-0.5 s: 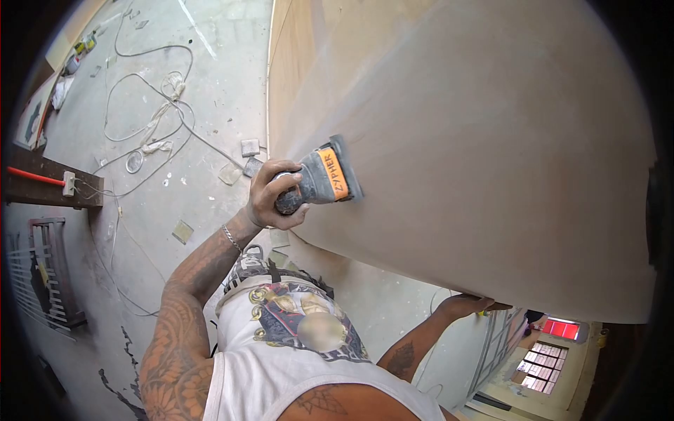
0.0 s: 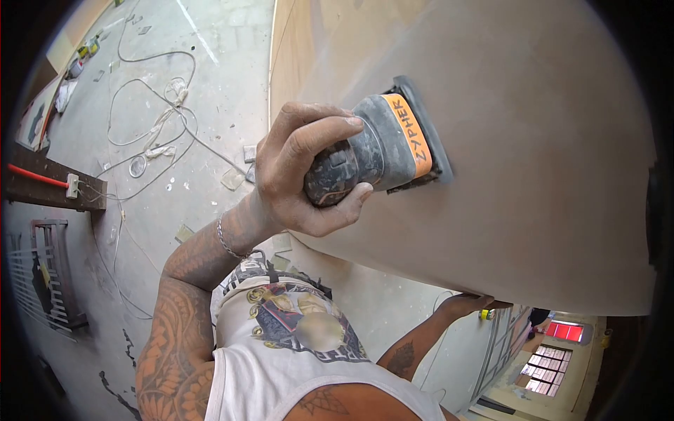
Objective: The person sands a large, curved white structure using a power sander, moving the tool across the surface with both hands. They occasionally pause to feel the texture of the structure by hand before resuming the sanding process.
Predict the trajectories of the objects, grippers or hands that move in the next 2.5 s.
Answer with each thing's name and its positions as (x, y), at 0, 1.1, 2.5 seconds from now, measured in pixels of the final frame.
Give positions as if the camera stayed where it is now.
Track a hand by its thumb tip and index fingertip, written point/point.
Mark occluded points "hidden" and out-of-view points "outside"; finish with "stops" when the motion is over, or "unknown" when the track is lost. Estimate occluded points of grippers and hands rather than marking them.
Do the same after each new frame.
gray power sander with orange label: (379, 144) (331, 168) (500, 159)
left hand: (356, 179)/(356, 122) (316, 193)/(308, 159) (460, 183)/(506, 104)

